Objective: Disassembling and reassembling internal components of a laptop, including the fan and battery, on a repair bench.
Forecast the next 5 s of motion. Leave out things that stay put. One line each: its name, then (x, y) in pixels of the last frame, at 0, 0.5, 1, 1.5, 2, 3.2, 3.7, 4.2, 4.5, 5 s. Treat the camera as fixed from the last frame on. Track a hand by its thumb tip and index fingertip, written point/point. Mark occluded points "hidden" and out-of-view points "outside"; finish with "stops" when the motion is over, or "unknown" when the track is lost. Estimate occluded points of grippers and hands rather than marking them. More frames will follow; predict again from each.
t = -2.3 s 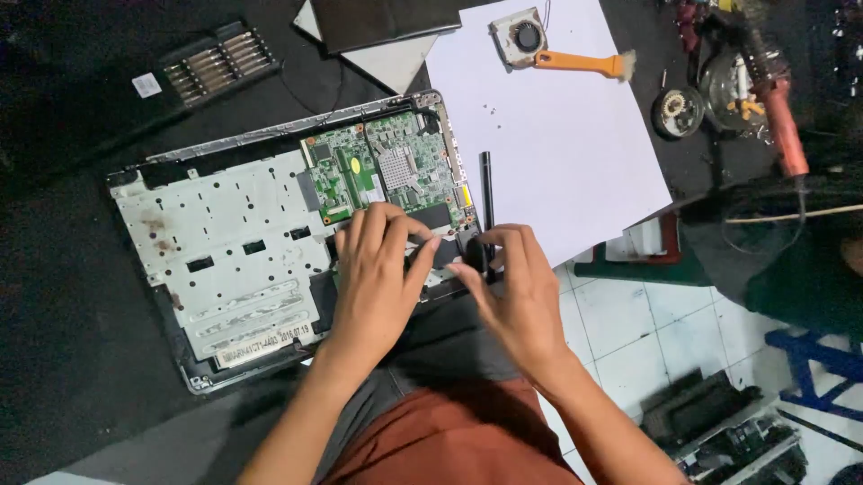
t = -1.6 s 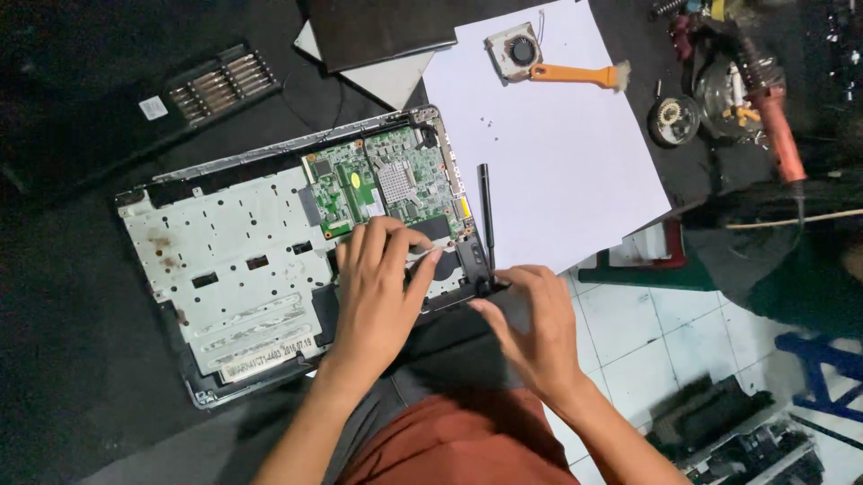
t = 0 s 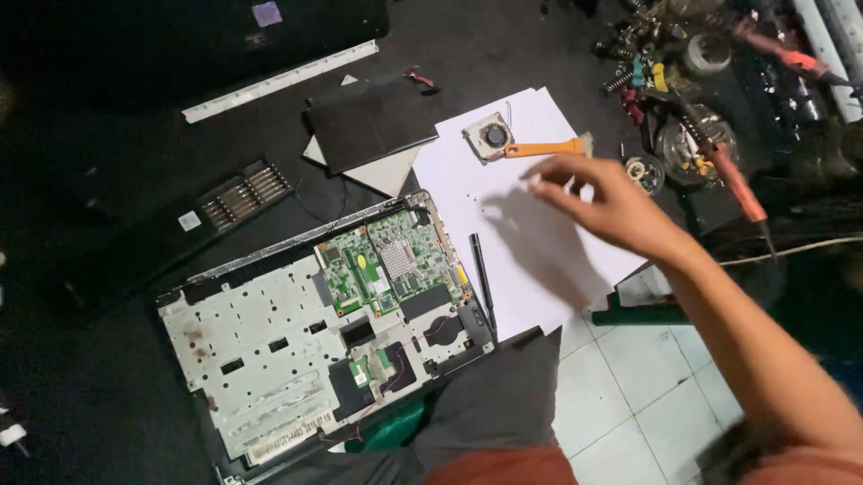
small silver laptop cooling fan: (489, 136) (487, 133) (500, 118) (527, 137) (436, 312) (433, 328) stops
right hand: (531, 190)/(522, 179) (490, 142)/(477, 113) (494, 133)/(503, 99) (528, 138)/(553, 120) (434, 312)/(429, 292) (426, 325)/(424, 311) (463, 271)/(466, 261) (464, 293)/(463, 286) stops

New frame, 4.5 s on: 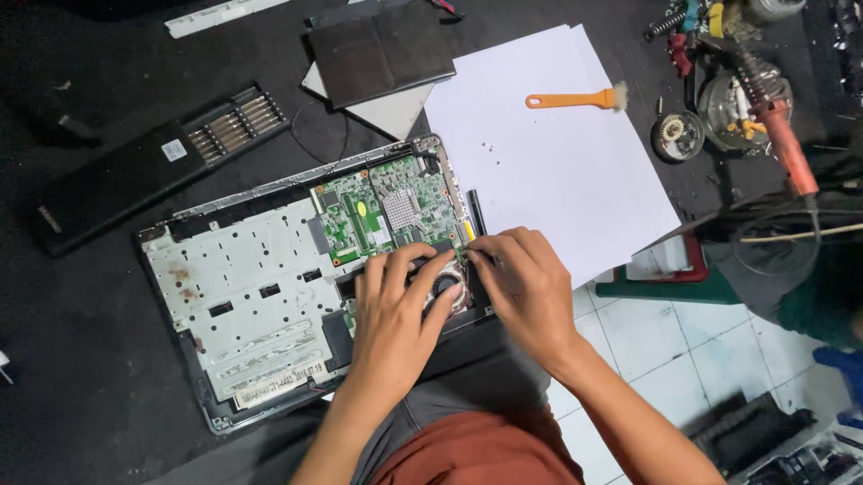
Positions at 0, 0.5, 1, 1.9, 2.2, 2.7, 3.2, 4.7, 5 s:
right hand: (476, 255)/(472, 246) (474, 253)/(469, 247) (473, 256)/(466, 252) (475, 257)/(465, 250) (476, 258)/(469, 249) (474, 259)/(465, 247) (471, 256)/(460, 253) (491, 282)/(464, 247) (493, 283)/(466, 247)

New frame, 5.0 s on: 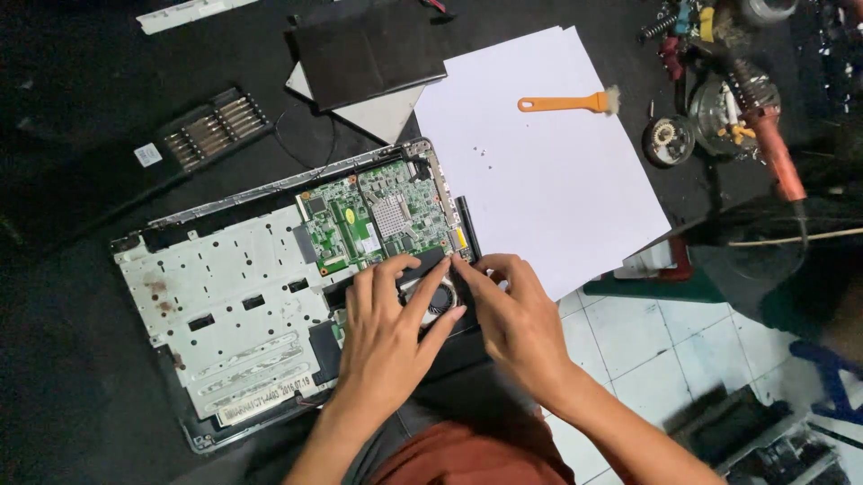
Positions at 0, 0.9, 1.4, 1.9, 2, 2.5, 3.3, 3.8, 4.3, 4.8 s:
black precision screwdriver: (468, 234) (468, 234) (468, 234) (468, 234) (468, 234) (468, 234) (468, 234) (520, 255) (590, 213) (568, 105)
left hand: (457, 310)/(443, 262) (458, 308)/(444, 264) (458, 307)/(445, 264) (457, 307)/(444, 261) (456, 307)/(444, 261) (456, 305)/(437, 263) (410, 283)/(417, 264) (423, 307)/(420, 280) stops
right hand: (485, 291)/(457, 256) (487, 296)/(460, 254) (492, 299)/(458, 257) (496, 301)/(457, 257) (497, 301)/(457, 257) (494, 299)/(459, 257) (517, 281)/(494, 255) (494, 261)/(522, 263) (574, 209)/(564, 229) (542, 115)/(618, 59)

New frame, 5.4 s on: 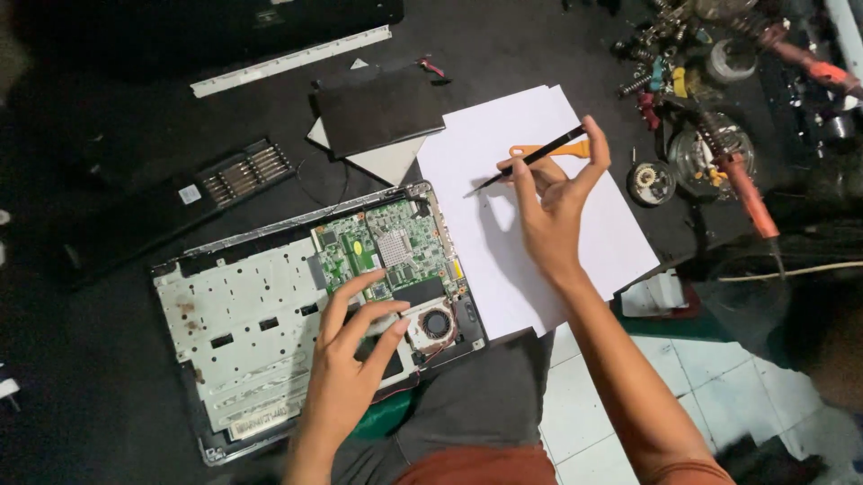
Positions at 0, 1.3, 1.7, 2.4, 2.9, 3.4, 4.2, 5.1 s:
black precision screwdriver: (530, 158) (553, 410) (550, 405) (518, 378) (507, 335) (487, 345) (482, 345) (487, 351)
left hand: (402, 324)/(409, 309) (453, 407)/(447, 402) (447, 399)/(444, 393) (440, 367)/(447, 361) (413, 326)/(408, 308) stops
right hand: (518, 162)/(584, 122) (524, 414)/(632, 422) (522, 409)/(624, 415) (494, 390)/(534, 377) (487, 343)/(532, 311) (477, 352)/(510, 329) (474, 357)/(503, 334) (470, 355)/(503, 347)

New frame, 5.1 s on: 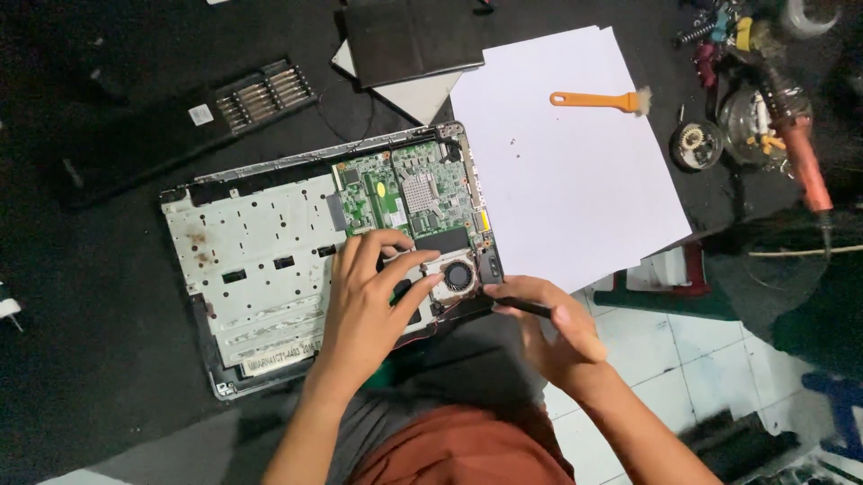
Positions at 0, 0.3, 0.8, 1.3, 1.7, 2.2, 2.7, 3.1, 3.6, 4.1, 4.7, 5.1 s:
black precision screwdriver: (520, 304) (518, 307) (613, 154) (590, 130) (594, 128) (624, 224) (640, 267) (653, 330) (641, 337) (577, 323) (473, 305) (463, 313)
tiny screw: (516, 156) (516, 156) (516, 156) (516, 156) (524, 152) (527, 281) hidden hidden hidden hidden hidden hidden
left hand: (438, 274)/(434, 260) (438, 275)/(435, 262) (437, 283)/(434, 256) (433, 279)/(436, 257) (424, 269)/(430, 250) (527, 292)/(529, 261) (509, 291)/(513, 283) (504, 295)/(505, 289) (500, 297)/(505, 287) (479, 289)/(488, 286) (431, 284)/(432, 246) (431, 283)/(432, 249)
right hand: (499, 309)/(546, 299) (509, 302)/(538, 294) (585, 161)/(676, 126) (574, 130)/(646, 100) (578, 128)/(652, 101) (600, 238)/(698, 168) (590, 278)/(754, 237) (582, 316)/(789, 363) (571, 322)/(772, 371) (559, 332)/(536, 308) (462, 319)/(506, 306) (454, 321)/(489, 312)

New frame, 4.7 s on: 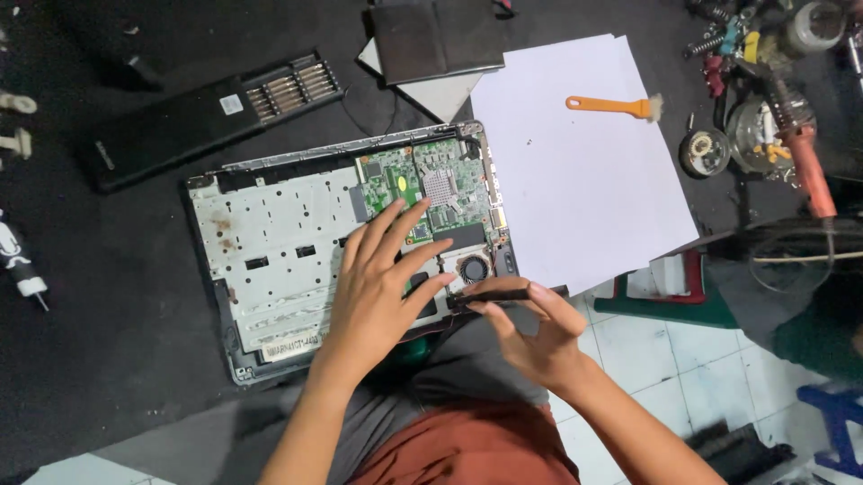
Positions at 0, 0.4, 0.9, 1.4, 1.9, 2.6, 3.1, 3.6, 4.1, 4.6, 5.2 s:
black precision screwdriver: (495, 295) (485, 303) (474, 305) (468, 306) (486, 306) (484, 318) (627, 146) (606, 127) (602, 125) (632, 181) (665, 305)
left hand: (450, 277)/(451, 240) (450, 276)/(451, 243) (446, 277)/(449, 244) (447, 275)/(450, 247) (450, 278)/(451, 249) (451, 275)/(452, 249) (453, 276)/(454, 250) (451, 276)/(453, 250) (447, 270)/(452, 247) (449, 270)/(456, 251) (507, 314)/(507, 309)
right hand: (481, 310)/(530, 295) (472, 313)/(515, 299) (480, 323)/(501, 315) (466, 323)/(486, 326) (467, 314)/(508, 311) (496, 320)/(470, 308) (592, 154)/(685, 131) (588, 129)/(664, 104) (581, 129)/(662, 100) (602, 189)/(722, 148) (599, 313)/(802, 295)

